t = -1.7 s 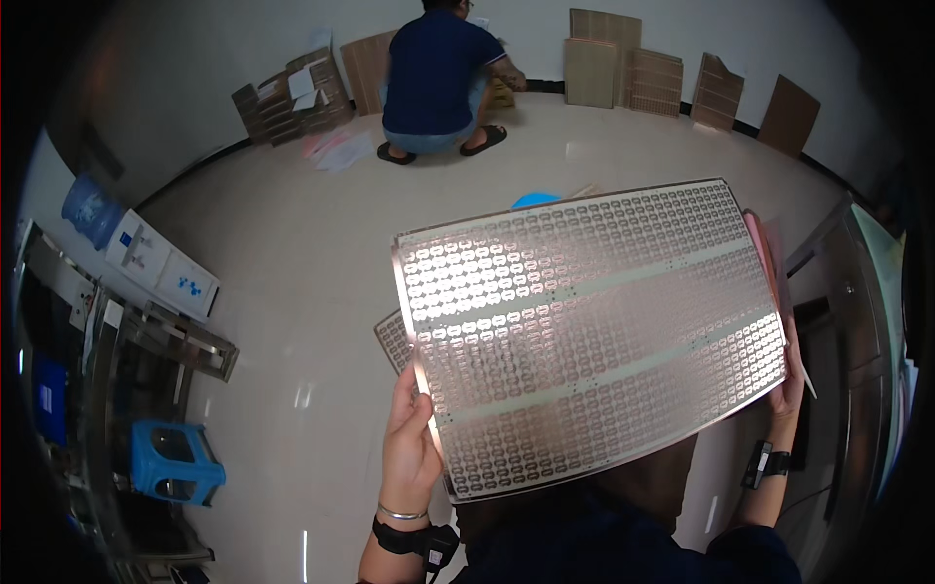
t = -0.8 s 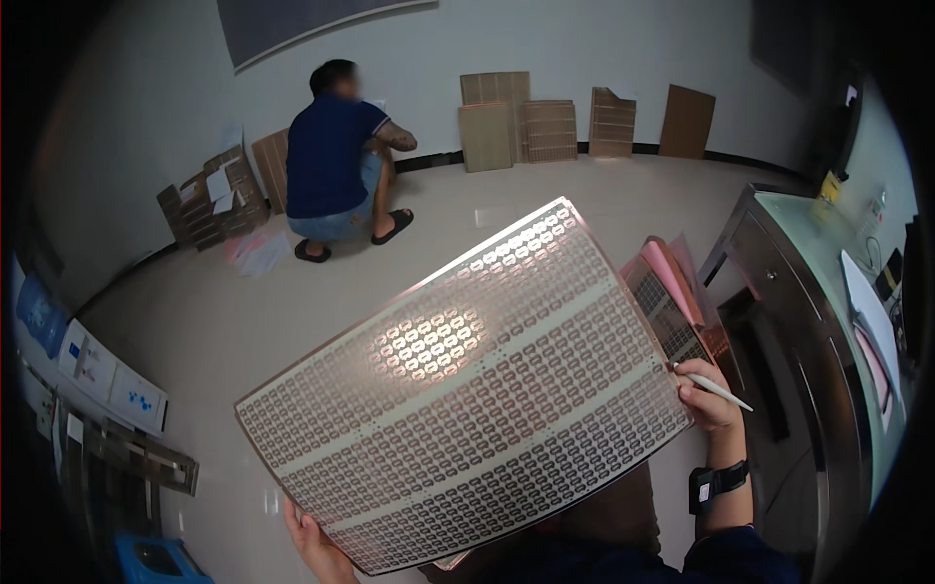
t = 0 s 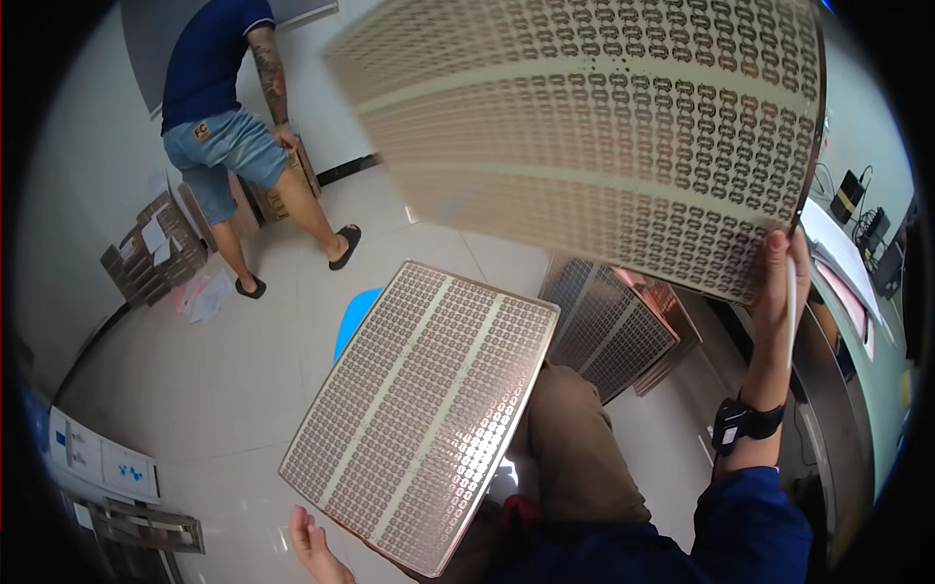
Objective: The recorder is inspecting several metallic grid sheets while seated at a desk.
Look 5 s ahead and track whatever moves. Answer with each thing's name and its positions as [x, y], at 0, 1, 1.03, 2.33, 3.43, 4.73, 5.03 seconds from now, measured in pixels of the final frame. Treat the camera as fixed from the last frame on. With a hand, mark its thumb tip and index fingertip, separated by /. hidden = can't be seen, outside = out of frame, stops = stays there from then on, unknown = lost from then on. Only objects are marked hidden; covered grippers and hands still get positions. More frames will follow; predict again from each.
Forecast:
copper grid sheet: [614, 124] [559, 304] stops
copper grid sheet: [419, 410] [421, 412] [418, 414] [414, 414] [495, 452] [455, 401] [462, 405]
white pen-like tool: [790, 311] [620, 316] [607, 323] [627, 319] hidden [684, 323] [670, 328]
left hand: [313, 529]/[299, 511] [336, 530]/[328, 521] [334, 528]/[329, 519] [290, 545]/[289, 528] [270, 542]/[255, 521] [315, 536]/[306, 514] [313, 537]/[305, 520]
right hand: [773, 229]/[757, 229] [615, 308]/[608, 288] [600, 313]/[594, 292] [587, 312]/[570, 297] [606, 256]/[592, 246] [638, 292]/[609, 278] [624, 302]/[600, 287]

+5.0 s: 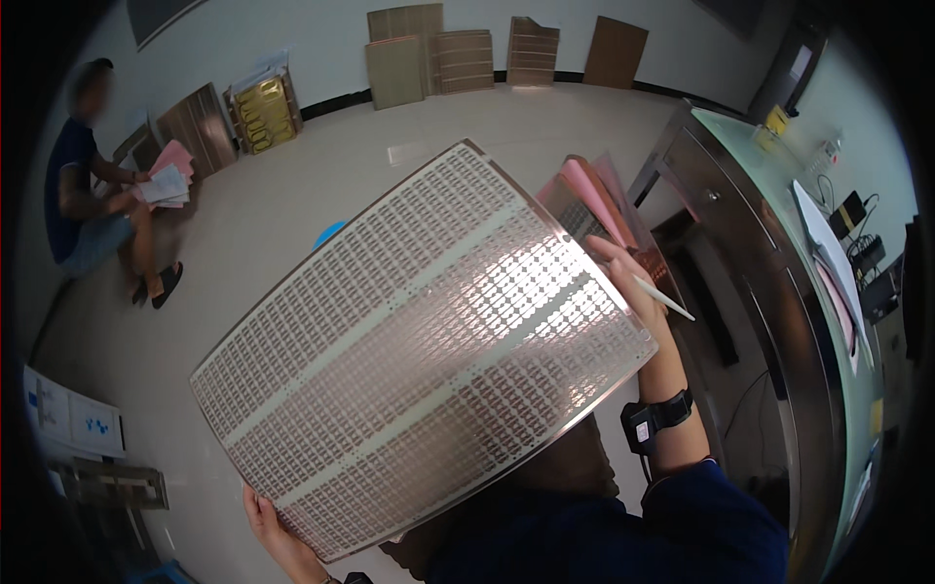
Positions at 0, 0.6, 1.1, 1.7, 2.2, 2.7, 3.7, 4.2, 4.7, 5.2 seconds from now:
copper grid sheet: [424, 355] [395, 352] [395, 350] [396, 362] [405, 360] [450, 394] [396, 365] [399, 361] [618, 93] [571, 264]
white pen-like tool: [662, 298] [636, 315] [643, 326] [648, 309] [669, 299] [672, 305] [678, 320] [655, 333] [781, 288] [618, 281]
left hand: [259, 494]/[252, 474] [250, 508]/[252, 494] [254, 506]/[252, 489] [273, 502]/[266, 477] [271, 498]/[270, 478] [291, 490]/[276, 459] [263, 495]/[245, 476] [248, 502]/[232, 486] [257, 486]/[245, 466] [283, 486]/[276, 470]
right hand: [617, 261]/[589, 242] [589, 308]/[567, 294] [597, 314]/[576, 302] [616, 292]/[601, 281] [636, 270]/[619, 263] [643, 244]/[602, 231] [646, 311]/[621, 283] [611, 321]/[585, 308] [768, 212]/[754, 198] [613, 257]/[617, 253]

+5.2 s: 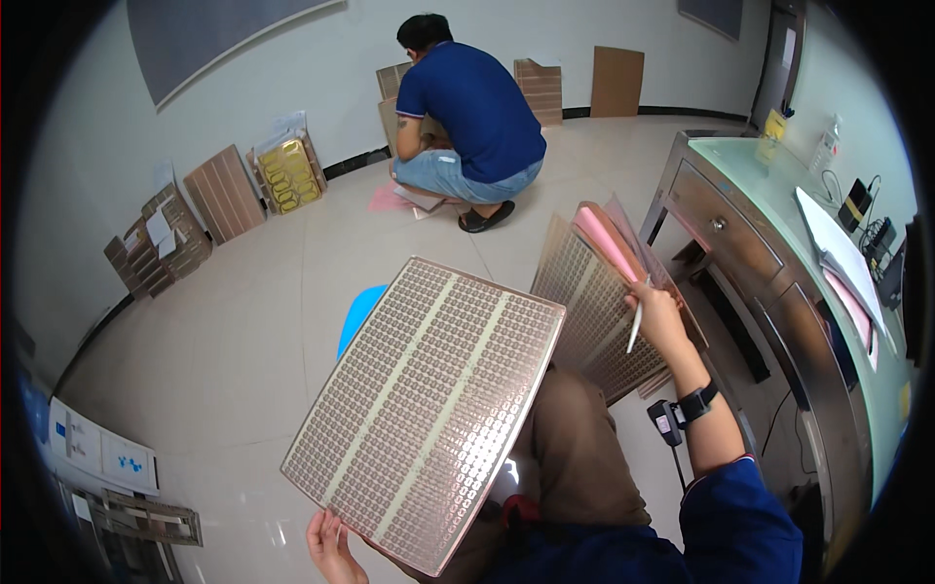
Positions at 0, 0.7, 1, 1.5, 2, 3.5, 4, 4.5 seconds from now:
copper grid sheet: [424, 409] [418, 414] [412, 423] [401, 430] [404, 418] [476, 427] [447, 411] [425, 409]
white pen-like tool: [637, 320] [563, 351] [574, 347] [594, 301] [648, 306] hidden [699, 307] [687, 315]
left hand: [329, 527]/[322, 512] [353, 526]/[335, 520] [346, 532]/[336, 519] [319, 537]/[308, 520] [304, 546]/[296, 529] [306, 523]/[305, 498] [323, 530]/[317, 503] [316, 541]/[303, 508]
right hand: [630, 298]/[634, 293] [556, 337]/[543, 318] [563, 332]/[549, 319] [582, 300]/[578, 286] [602, 291]/[588, 276] [628, 238]/[608, 227] [655, 287]/[631, 267] [649, 302]/[636, 276]

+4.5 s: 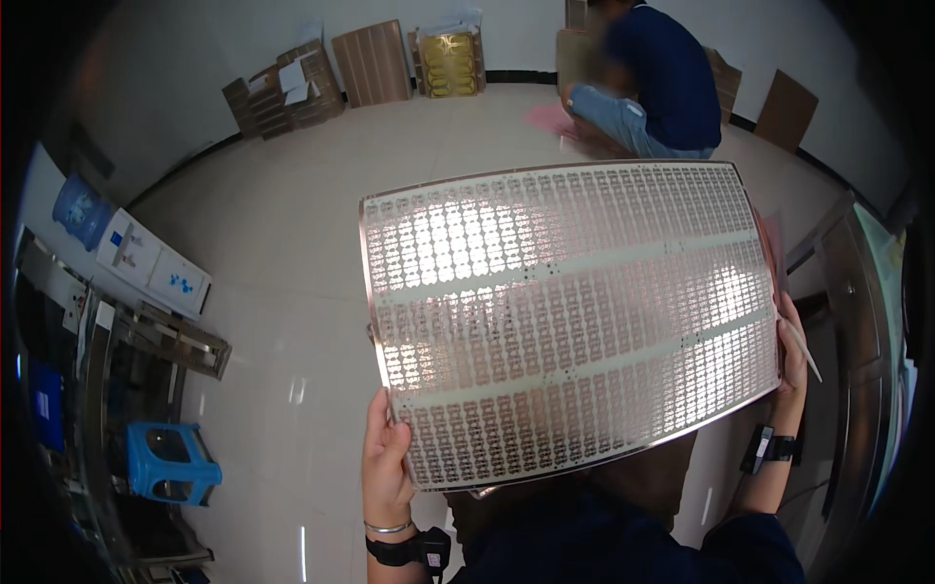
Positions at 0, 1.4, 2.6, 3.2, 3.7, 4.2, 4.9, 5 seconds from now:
copper grid sheet: [573, 321] [643, 273] [750, 284] [730, 306] stops
copper grid sheet: [575, 208] [575, 208] [575, 208] [550, 325] [534, 330] [523, 346] [484, 364] [485, 365]
white pen-like tool: [804, 350] [792, 369] [745, 320] [694, 319] [687, 322] [666, 332] stops
left hand: [402, 420]/[395, 379] [387, 384]/[374, 357] [408, 410]/[394, 393] [399, 406]/[396, 399] [400, 408]/[405, 403] [364, 441]/[373, 438] [351, 451]/[356, 434] [349, 455]/[355, 437]
right hand: [784, 321]/[778, 293] [773, 332]/[758, 316] [746, 308]/[756, 288] [695, 298]/[698, 284] [689, 298]/[689, 281] [662, 318]/[666, 296] [658, 318]/[656, 297] [659, 315]/[656, 294]

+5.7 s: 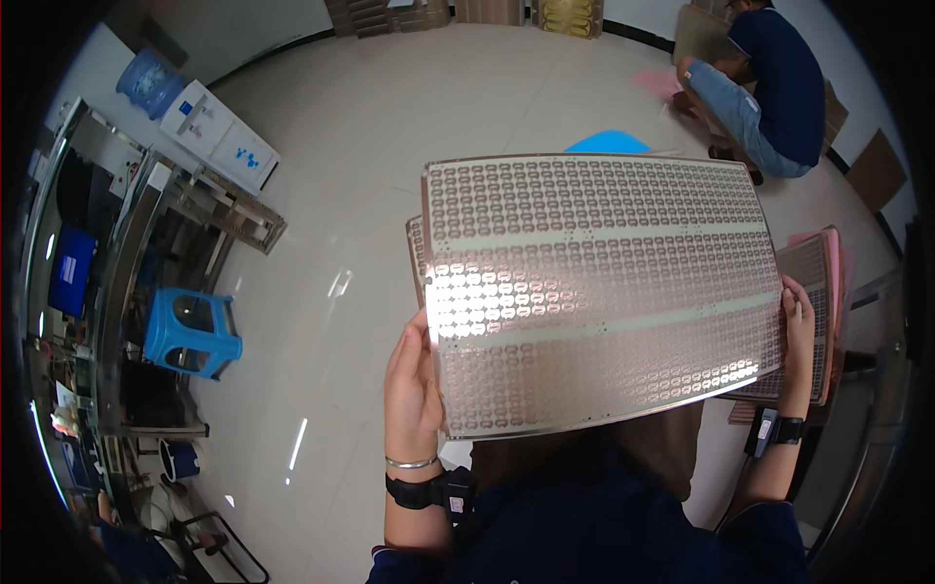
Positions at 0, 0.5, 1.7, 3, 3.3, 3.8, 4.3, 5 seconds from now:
copper grid sheet: [602, 289] [610, 286] [690, 308] [660, 255] [841, 166] [808, 298] [785, 322] [785, 322]
copper grid sheet: [415, 248] [415, 248] [415, 248] [415, 248] [415, 248] [415, 248] [415, 248] [586, 283]
white pen-like tool: [798, 308] [807, 319] hidden [830, 381] [870, 451] [820, 384] [801, 348] [768, 335]
left hand: [409, 324]/[441, 303] [413, 320]/[444, 301] [475, 338]/[483, 303] [428, 308]/[421, 269] [424, 296]/[420, 265] [443, 318]/[440, 299] [408, 333]/[401, 317] [422, 318]/[429, 297]
right hand: [786, 288]/[779, 280] [798, 296]/[791, 285] [828, 343]/[828, 315] [821, 340]/[806, 322] [899, 389]/[900, 363] [837, 348]/[839, 346] [810, 338]/[823, 322] [767, 306]/[765, 295]

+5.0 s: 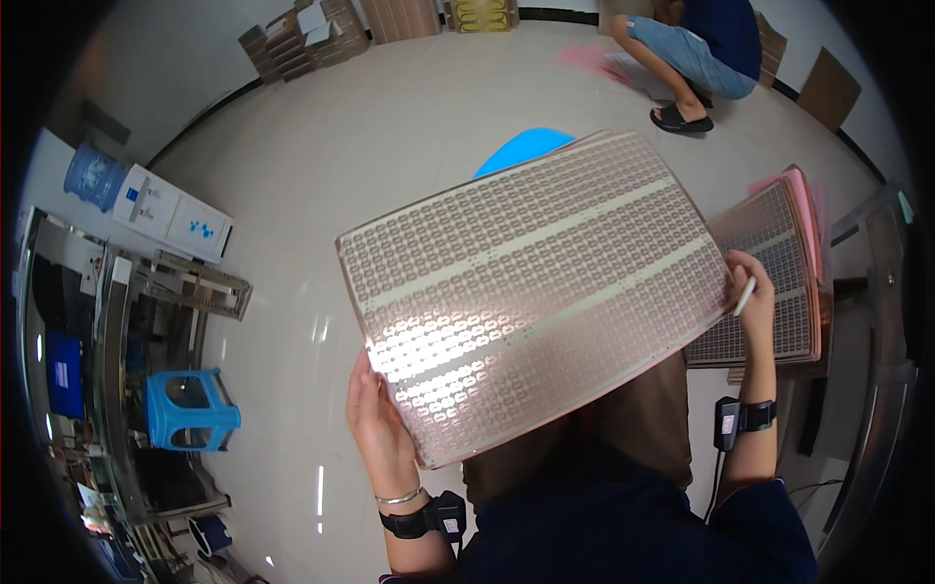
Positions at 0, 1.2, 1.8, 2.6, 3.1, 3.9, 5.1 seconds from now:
copper grid sheet: [533, 292] [633, 364] [621, 310] [577, 274] [593, 270] [762, 269] [762, 276]
copper grid sheet: hidden [551, 174] [551, 174] [551, 174] [551, 174] [551, 174] [539, 295]
white pen-like tool: [744, 296] hidden [827, 317] [820, 339] [813, 343] [796, 313] [710, 316]
left hand: [367, 373]/[373, 348] [358, 377]/[351, 359] [414, 386]/[414, 353] [369, 377]/[364, 346] [355, 368]/[348, 335] [392, 377]/[390, 353] [388, 381]/[384, 362]
right hand: [736, 267]/[732, 255] [821, 242]/[808, 219] [817, 310]/[803, 277] [801, 308]/[787, 276] [801, 302]/[786, 279] [810, 282]/[808, 285] [714, 290]/[712, 272]

